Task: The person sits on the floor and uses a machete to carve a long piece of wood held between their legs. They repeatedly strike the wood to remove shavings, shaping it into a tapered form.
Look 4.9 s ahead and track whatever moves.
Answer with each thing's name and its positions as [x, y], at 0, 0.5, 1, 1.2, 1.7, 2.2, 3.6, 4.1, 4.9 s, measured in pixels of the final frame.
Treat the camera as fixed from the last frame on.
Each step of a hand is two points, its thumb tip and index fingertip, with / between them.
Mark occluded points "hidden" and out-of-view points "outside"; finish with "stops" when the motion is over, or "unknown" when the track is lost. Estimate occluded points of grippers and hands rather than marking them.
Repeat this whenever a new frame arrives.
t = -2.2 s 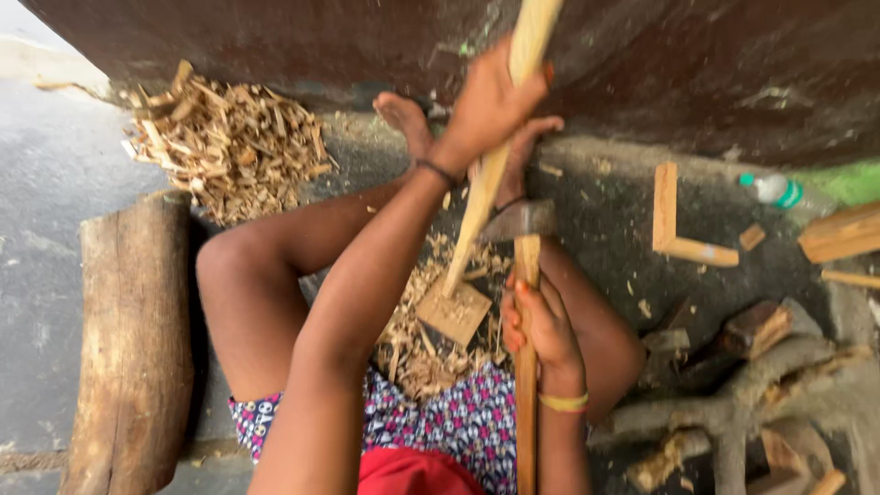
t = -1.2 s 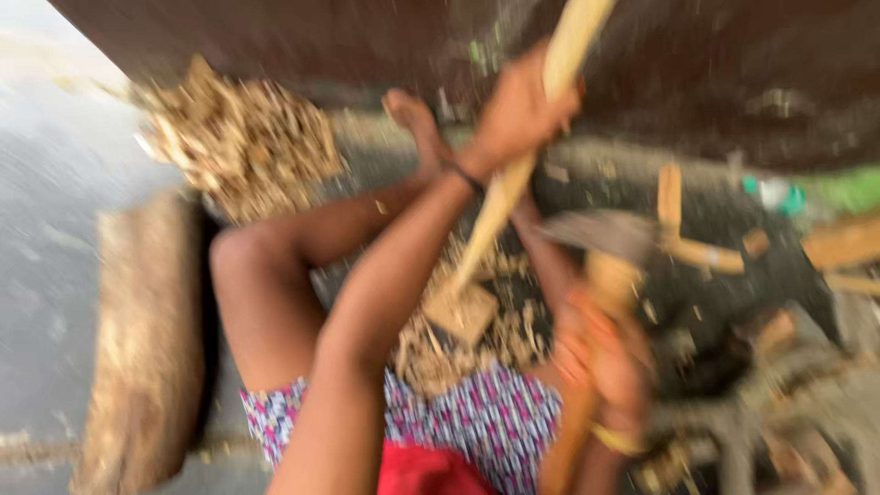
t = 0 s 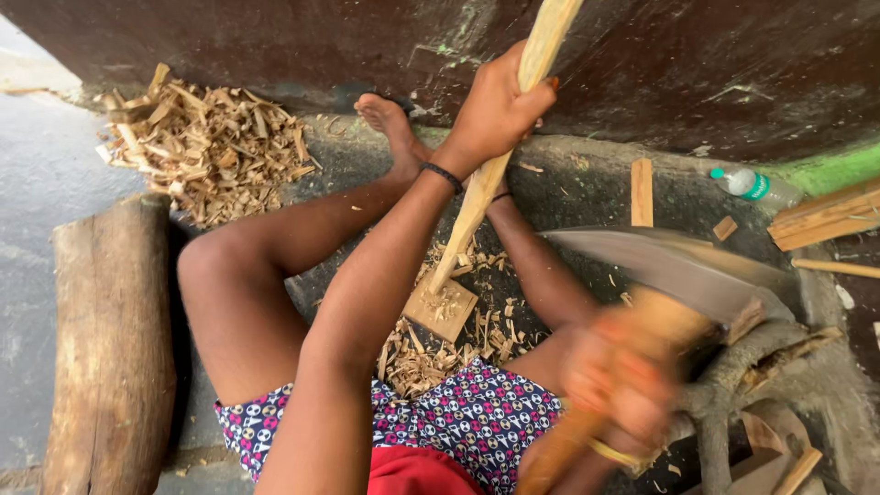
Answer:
long pale tapered wooden stick: [498, 154] [511, 147] [497, 160] [501, 152] [501, 169] [502, 150] [505, 162] [513, 169] [479, 167]
wooden-handled hatchet (adze): [635, 351] [627, 337] [502, 308] [537, 306] [499, 324] [671, 341] [514, 314] [514, 321] [542, 322]
left hand: [551, 88]/[553, 63] [557, 89]/[562, 58] [548, 91]/[548, 73] [550, 91]/[555, 69] [546, 98]/[545, 74] [546, 98]/[548, 78] [558, 114]/[562, 90] [561, 109]/[562, 85] [520, 90]/[516, 74]
right hand: [586, 338]/[564, 313] [619, 342]/[596, 311] [496, 295]/[488, 298] [534, 303]/[522, 296] [488, 307]/[482, 312] [630, 333]/[611, 308] [513, 311]/[503, 310] [516, 325]/[508, 323] [540, 317]/[529, 311]

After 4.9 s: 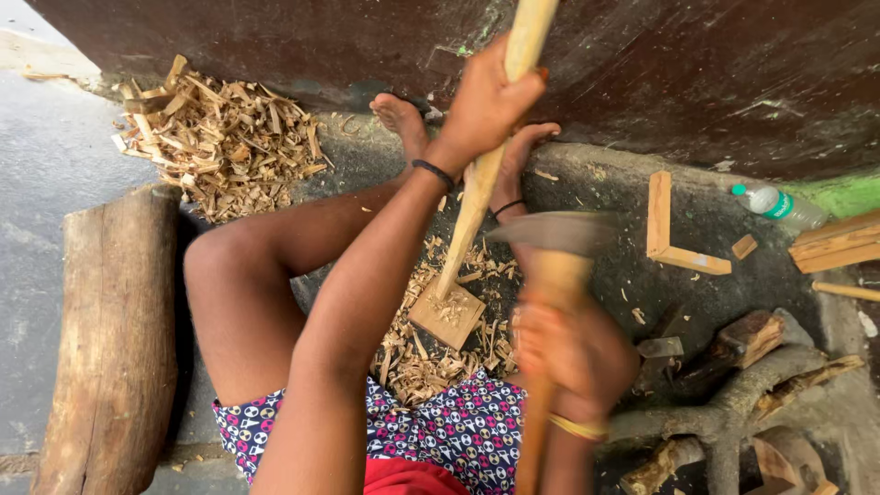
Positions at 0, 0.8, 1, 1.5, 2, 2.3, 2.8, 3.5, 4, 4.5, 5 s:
long pale tapered wooden stick: [491, 157] [512, 158] [516, 142] [499, 155] [494, 147] [502, 153] [502, 162] [505, 164] stops
wooden-handled hatchet (adze): [550, 319] [559, 331] [478, 339] [663, 344] [673, 328] [548, 314] [673, 324] [619, 308] [528, 314] [722, 310] [529, 311]
left hand: [537, 76]/[534, 60] [575, 81]/[577, 39] [571, 71]/[572, 22] [564, 62]/[561, 29] [546, 68]/[544, 57] [566, 59]/[565, 46] [560, 66]/[554, 55] [569, 64]/[561, 59] [574, 71]/[568, 58] [574, 67]/[558, 71] [571, 79]/[566, 66]
right hand: [547, 314]/[537, 307] [529, 301]/[523, 302] [472, 313]/[470, 320] [659, 354]/[631, 319] [664, 345]/[640, 311] [533, 300]/[521, 294] [664, 342]/[639, 311] [620, 307]/[600, 289] [523, 289]/[514, 294] [701, 312]/[664, 285] [528, 291]/[517, 295]

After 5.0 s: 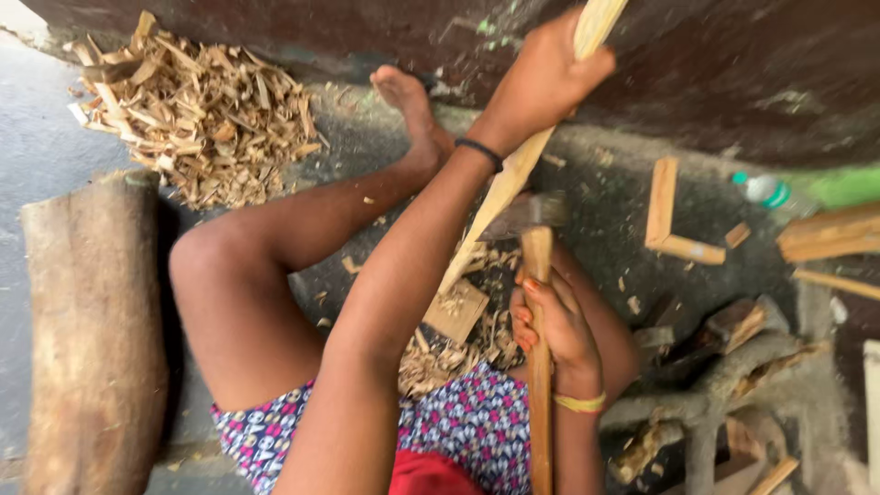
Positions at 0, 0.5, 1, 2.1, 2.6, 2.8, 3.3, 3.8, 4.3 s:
long pale tapered wooden stick: [527, 151] [525, 148] [527, 146] [516, 154] [523, 148] [522, 158] [528, 158] [528, 156] [504, 120]
wooden-handled hatchet (adze): [538, 302] [564, 309] [674, 292] [562, 315] [618, 301] [624, 316] [515, 334] [497, 355] [488, 342]
left hand: [613, 53]/[606, 35] [617, 31]/[596, 31] [614, 37]/[602, 34] [604, 30]/[583, 39] [603, 24]/[582, 27] [611, 28]/[587, 26] [615, 33]/[591, 20] [624, 41]/[607, 22] [554, 37]/[556, 16]
right hand: [538, 282]/[525, 284] [581, 294]/[560, 289] [673, 297]/[648, 281] [554, 304]/[544, 302] [610, 293]/[593, 281] [607, 317]/[592, 306] [502, 313]/[498, 313] [488, 330]/[485, 335] [475, 333]/[476, 336]

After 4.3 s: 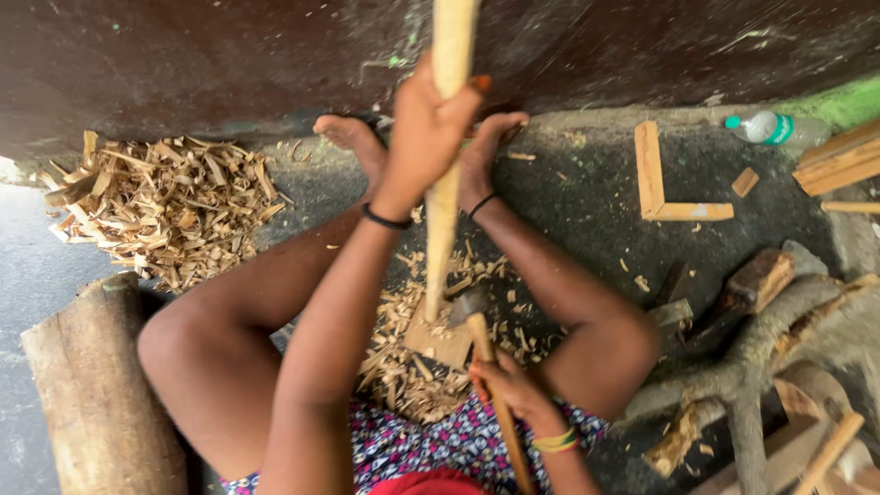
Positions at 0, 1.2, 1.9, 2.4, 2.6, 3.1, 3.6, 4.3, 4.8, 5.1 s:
long pale tapered wooden stick: [445, 170] [471, 165] [471, 175] [479, 171] [479, 175] [473, 178] [473, 172] [472, 173] [485, 174] [480, 174]
wooden-handled hatchet (adze): [490, 371] [499, 353] [510, 354] [542, 332] [499, 337] [650, 350] [635, 323] [556, 303] [519, 317] [561, 314]
left hand: [475, 85]/[474, 64] [497, 103]/[504, 108] [514, 98]/[505, 97] [525, 93]/[520, 84] [523, 97]/[518, 85] [522, 97]/[507, 80] [517, 102]/[497, 86] [516, 96]/[497, 76] [529, 96]/[508, 75] [523, 98]/[506, 80]
right hand: [474, 365]/[477, 367] [480, 342]/[481, 322] [504, 331]/[486, 318] [551, 317]/[517, 297] [496, 312]/[477, 305] [670, 336]/[613, 306] [664, 327]/[604, 284] [569, 288]/[532, 272] [543, 302]/[511, 293] [566, 292]/[537, 279]

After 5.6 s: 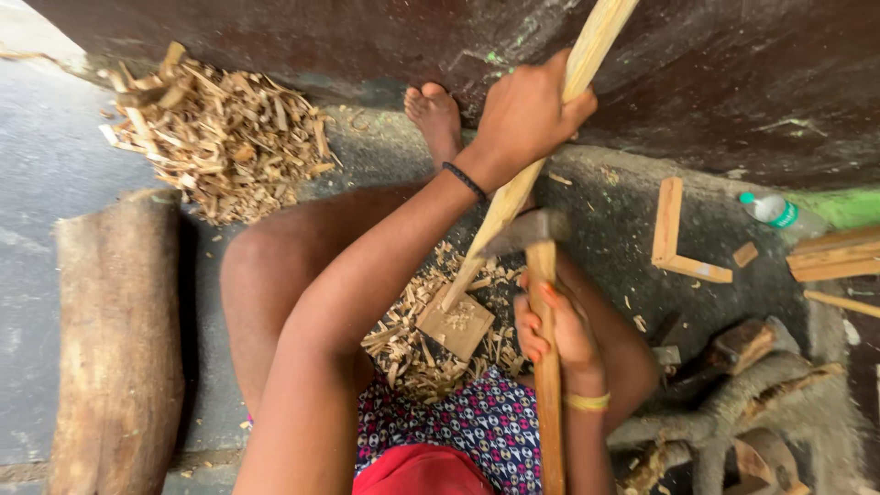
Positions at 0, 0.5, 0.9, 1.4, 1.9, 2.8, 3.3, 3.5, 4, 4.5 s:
long pale tapered wooden stick: [529, 168] [522, 168] [522, 163] [516, 173] [514, 168] [517, 165] [516, 170] [516, 165] [509, 170] [516, 165]
wooden-handled hatchet (adze): [545, 311] [684, 302] [526, 332] [690, 316] [547, 305] [565, 313] [553, 319] [523, 326] [674, 339] [584, 307]
left hand: [587, 95]/[568, 72] [577, 96]/[564, 74] [576, 91]/[562, 73] [572, 97]/[559, 71] [572, 92]/[559, 64] stops
right hand: [562, 289]/[535, 285] [707, 290]/[656, 266] [517, 305]/[503, 310] [718, 313]/[662, 284] [550, 278]/[530, 281] [564, 286]/[542, 287] [572, 299]/[545, 301] [520, 297]/[504, 302] [650, 308]/[606, 300] [593, 281]/[564, 277]

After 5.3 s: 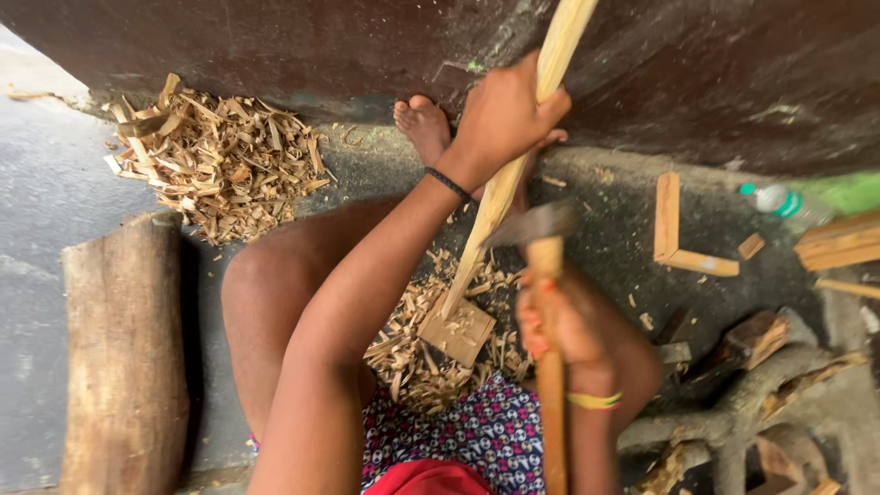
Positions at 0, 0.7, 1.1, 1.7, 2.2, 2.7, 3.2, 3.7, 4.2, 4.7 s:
long pale tapered wooden stick: [510, 168] [498, 177] [501, 177] [503, 171] [499, 184] [504, 175] [500, 180] [528, 182] [503, 181] [499, 186]
wooden-handled hatchet (adze): [549, 305] [531, 317] [689, 304] [537, 312] [570, 325] [564, 308] [524, 318] [557, 316] [521, 327] [641, 364]
left hand: [560, 90]/[543, 67] [554, 88]/[535, 77] [553, 85]/[536, 76] [556, 88]/[537, 72] [555, 90]/[537, 71] [558, 86]/[536, 74] [558, 86]/[544, 75] [593, 109]/[581, 93] [576, 96]/[568, 81] [556, 102]/[552, 87]
right hand: [552, 282]/[528, 285] [522, 284]/[505, 292] [710, 295]/[658, 273] [535, 279]/[520, 287] [582, 293]/[556, 297] [560, 264]/[543, 269] [513, 290]/[503, 298] [553, 303]/[534, 298] [519, 296]/[503, 303] [655, 363]/[616, 330]

